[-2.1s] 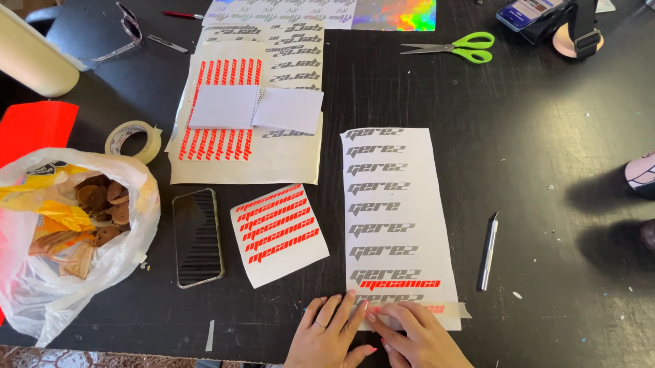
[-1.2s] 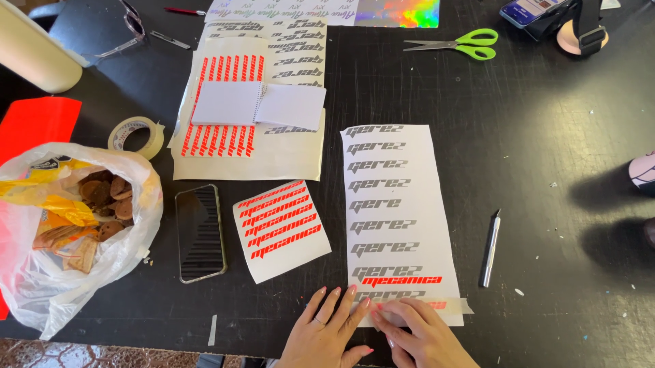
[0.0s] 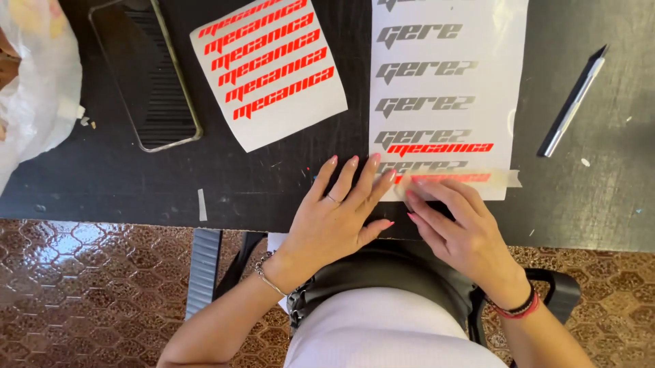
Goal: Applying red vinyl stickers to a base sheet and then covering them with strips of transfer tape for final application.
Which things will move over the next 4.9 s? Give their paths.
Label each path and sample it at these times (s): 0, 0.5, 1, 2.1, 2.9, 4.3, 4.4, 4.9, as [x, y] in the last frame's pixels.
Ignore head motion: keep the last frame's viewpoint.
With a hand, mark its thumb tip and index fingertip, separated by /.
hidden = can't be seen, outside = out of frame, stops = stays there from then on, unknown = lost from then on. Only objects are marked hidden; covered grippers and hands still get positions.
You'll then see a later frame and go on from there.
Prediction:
right hand: [409, 211]/[406, 199] [415, 208]/[407, 195] [414, 208]/[411, 199] [432, 207]/[438, 184] [413, 194]/[433, 197] [404, 191]/[422, 193] [404, 192]/[420, 196] [407, 192]/[427, 196]

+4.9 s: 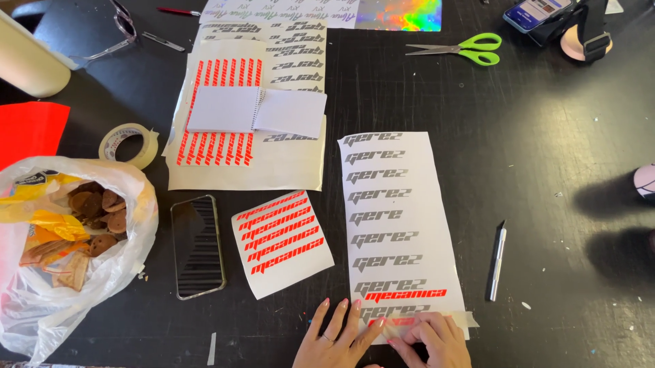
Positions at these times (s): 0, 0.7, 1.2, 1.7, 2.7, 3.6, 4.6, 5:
left hand: [387, 367]/[383, 317] [387, 367]/[384, 319] [388, 367]/[389, 320] [387, 366]/[386, 320] [386, 360]/[387, 321] [379, 350]/[386, 321] [387, 364]/[388, 320] [385, 366]/[388, 323]
right hand: [391, 341]/[410, 344] [396, 337]/[403, 339] [395, 340]/[408, 338] [394, 338]/[400, 336] stops

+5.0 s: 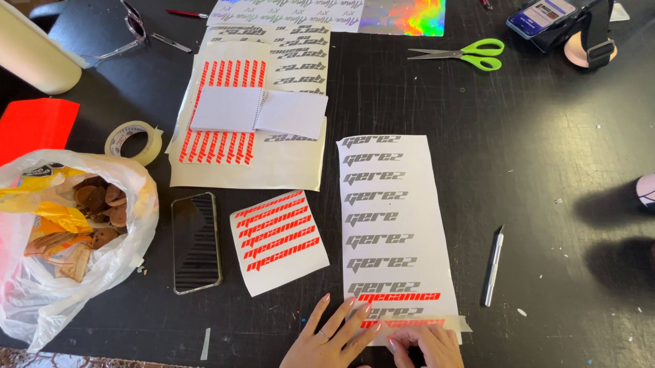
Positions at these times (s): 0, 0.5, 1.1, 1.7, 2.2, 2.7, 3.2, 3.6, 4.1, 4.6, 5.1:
left hand: [375, 366]/[380, 323] [369, 351]/[378, 321] [364, 335]/[373, 315] [364, 334]/[373, 314] [367, 340]/[374, 314] [375, 367]/[364, 318] outside/[382, 326] [376, 366]/[379, 322] [376, 366]/[379, 323] [377, 367]/[377, 325] [376, 357]/[372, 314]
right hand: [394, 341]/[395, 340] [392, 340]/[394, 338] [395, 340]/[396, 340] [394, 340]/[396, 340] [397, 339]/[396, 339] [399, 345]/[404, 343] [394, 338]/[390, 339] [398, 339]/[396, 342] [407, 344]/[403, 344] [420, 345]/[413, 347] [423, 346]/[416, 348]

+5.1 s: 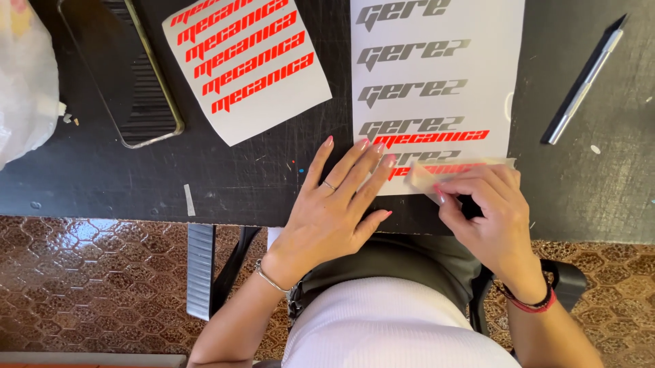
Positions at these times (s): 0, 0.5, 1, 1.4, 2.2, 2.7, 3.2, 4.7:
strip of beige transfer tape: [457, 171] [457, 171] [459, 170] [463, 170] [445, 178] [433, 181] stops
long white base sheet with gray Gerez lettering: [435, 70] [435, 70] [435, 70] [435, 73] [436, 77] [430, 81] stops
left hand: [392, 206]/[392, 158] [392, 210]/[384, 161] [414, 243]/[413, 168] [411, 241]/[414, 169] [404, 238]/[408, 172] [393, 235]/[400, 174] [398, 239]/[405, 173] [401, 237]/[411, 174]
right hand: [450, 190]/[443, 194] [443, 189]/[418, 177] [452, 194]/[420, 178] [453, 189]/[422, 179] [454, 201]/[421, 190] [454, 196]/[420, 190] [452, 198]/[420, 192] [462, 197]/[431, 197]

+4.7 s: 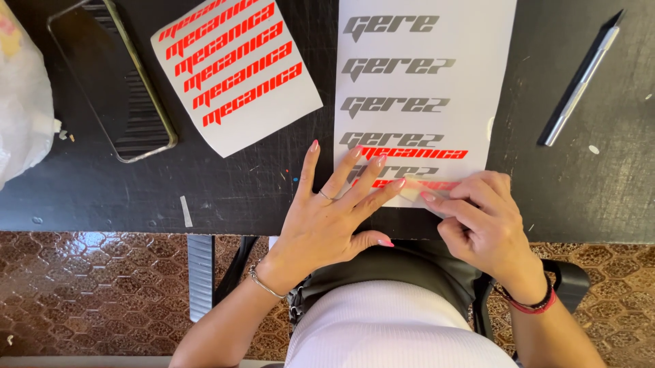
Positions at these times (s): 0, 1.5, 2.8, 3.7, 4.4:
strip of beige transfer tape: [430, 188] [425, 183] [443, 186] stops
left hand: [397, 242]/[404, 179] [397, 246]/[403, 177] [419, 255]/[420, 181] [417, 252]/[417, 182] [419, 260]/[417, 183]
right hand: [457, 200]/[426, 201] [418, 190]/[425, 185] [442, 193]/[428, 191] [452, 202]/[426, 193] [455, 200]/[427, 194]

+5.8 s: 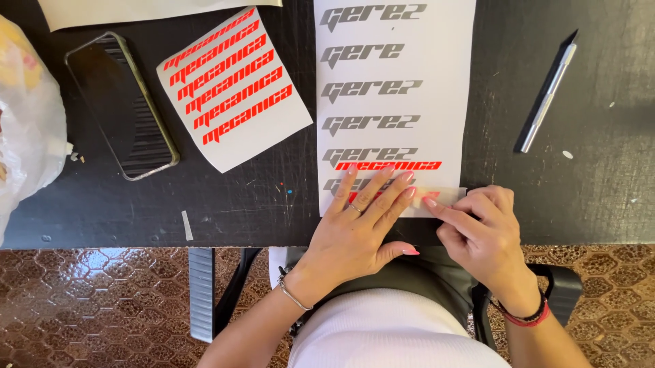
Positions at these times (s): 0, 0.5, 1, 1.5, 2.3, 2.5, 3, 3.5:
strip of beige transfer tape: [438, 198] [442, 199] [440, 198] [441, 199] [435, 198] [435, 199] [434, 200] [489, 226]
long white base sheet with gray Gerez lettering: [393, 102] [394, 103] [393, 103] [390, 104] [380, 105] stops
left hand: [421, 250]/[412, 186] [422, 258]/[418, 190] [421, 256]/[419, 190] [425, 259]/[424, 190] [424, 260]/[423, 190] [423, 258]/[421, 191] [422, 255]/[420, 191] [417, 259]/[420, 203]
right hand: [454, 206]/[429, 205] [451, 210]/[429, 205] [467, 209]/[444, 206] [472, 208]/[445, 208] [471, 209]/[442, 207] [469, 208]/[442, 207] [471, 213]/[449, 210] [530, 234]/[516, 236]

